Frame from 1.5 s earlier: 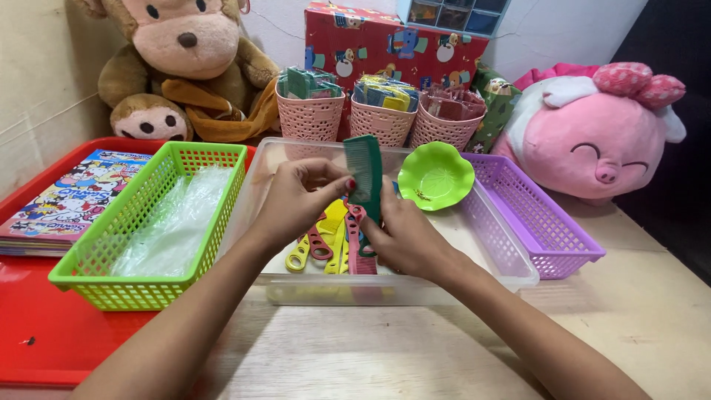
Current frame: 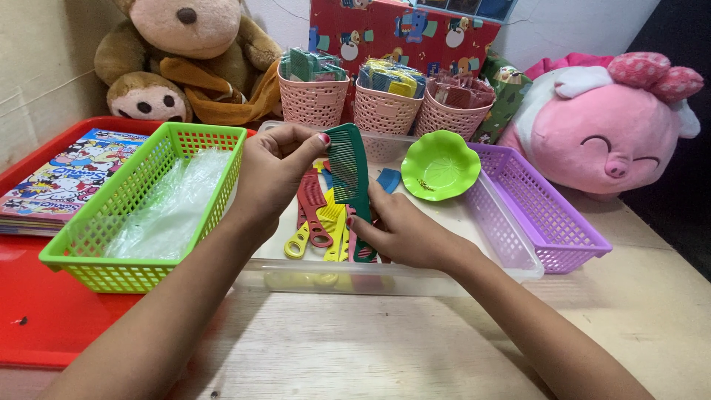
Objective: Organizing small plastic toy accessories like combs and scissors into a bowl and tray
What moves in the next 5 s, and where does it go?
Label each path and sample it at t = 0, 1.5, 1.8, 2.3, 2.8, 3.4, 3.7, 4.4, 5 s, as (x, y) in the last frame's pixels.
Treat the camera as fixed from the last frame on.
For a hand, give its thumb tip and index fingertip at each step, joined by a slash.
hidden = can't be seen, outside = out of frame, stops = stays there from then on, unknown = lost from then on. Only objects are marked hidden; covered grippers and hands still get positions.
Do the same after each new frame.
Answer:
dark green comb: (354, 191) (208, 147) (224, 126) (409, 93) (486, 157) (455, 189) (474, 174) (485, 174) (478, 188)
clear plastic sleeve: hidden hidden (159, 126) (366, 77) (456, 155) (412, 179) (411, 185) (410, 183) (398, 196)
left hand: (327, 140)/(332, 141) (143, 203)/(132, 186) (133, 175)/(128, 147) (288, 161)/(285, 125) (441, 162)/(445, 157) (399, 194)/(393, 180) (401, 198)/(397, 183) (407, 195)/(401, 183) (404, 203)/(403, 193)
right hand: (350, 221)/(348, 200) (218, 175)/(214, 159) (223, 151)/(223, 150) (359, 96)/(382, 97) (454, 155)/(451, 160) (455, 201)/(453, 181) (472, 186)/(470, 175) (489, 189)/(480, 170) (467, 194)/(464, 181)

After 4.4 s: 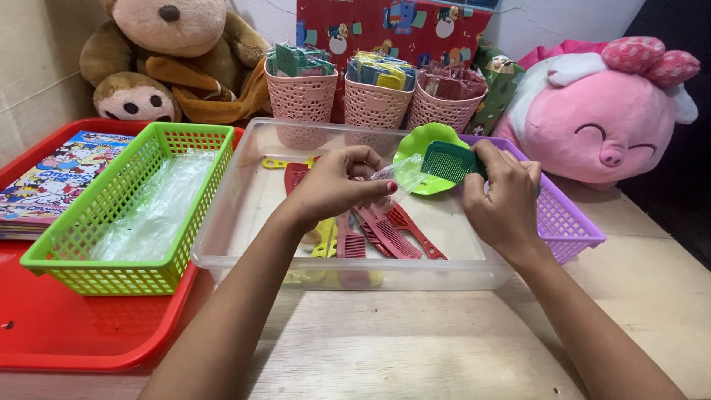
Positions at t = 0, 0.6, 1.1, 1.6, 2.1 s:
dark green comb: (473, 167) (466, 181) (467, 182) (459, 187) (460, 192)
clear plastic sleeve: (397, 178) (385, 191) (386, 187) (386, 206) (390, 216)
left hand: (393, 190)/(387, 178) (391, 198)/(391, 188) (386, 197)/(387, 184) (392, 207)/(401, 211) (395, 221)/(405, 221)
right hand: (477, 182)/(469, 162) (455, 188)/(452, 174) (453, 186)/(451, 174) (448, 183)/(435, 169) (452, 186)/(444, 177)

